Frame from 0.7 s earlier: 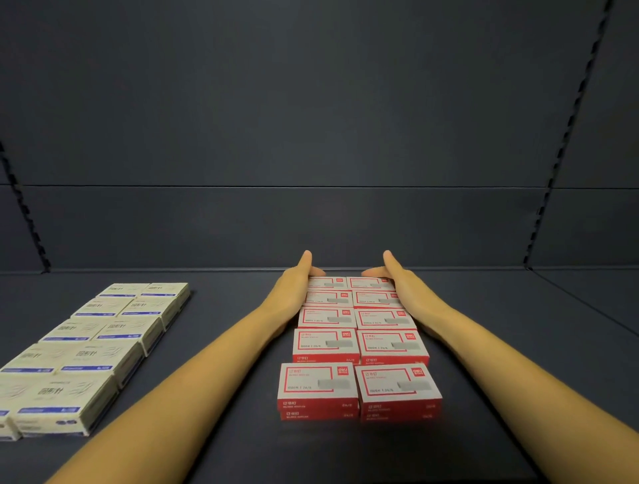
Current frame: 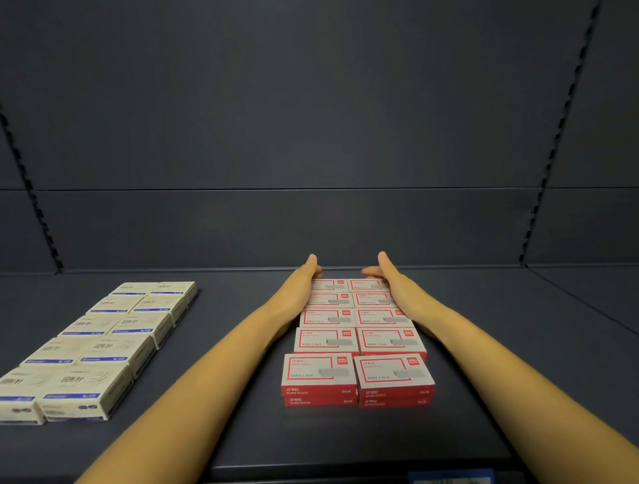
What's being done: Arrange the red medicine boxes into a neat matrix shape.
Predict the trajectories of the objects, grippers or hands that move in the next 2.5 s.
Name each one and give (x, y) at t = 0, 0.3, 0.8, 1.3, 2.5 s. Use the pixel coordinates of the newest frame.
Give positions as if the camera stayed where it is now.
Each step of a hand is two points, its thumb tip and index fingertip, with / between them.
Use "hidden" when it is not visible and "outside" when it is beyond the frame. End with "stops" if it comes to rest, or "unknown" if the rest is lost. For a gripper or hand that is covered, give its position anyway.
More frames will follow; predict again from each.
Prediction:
left hand: (315, 253)/(332, 271) (282, 268)/(289, 279) (304, 291)/(334, 314) (301, 288)/(336, 314) (310, 255)/(328, 275)
right hand: (377, 254)/(355, 272) (420, 269)/(399, 280) (416, 292)/(394, 311) (410, 286)/(382, 307) (392, 253)/(371, 269)

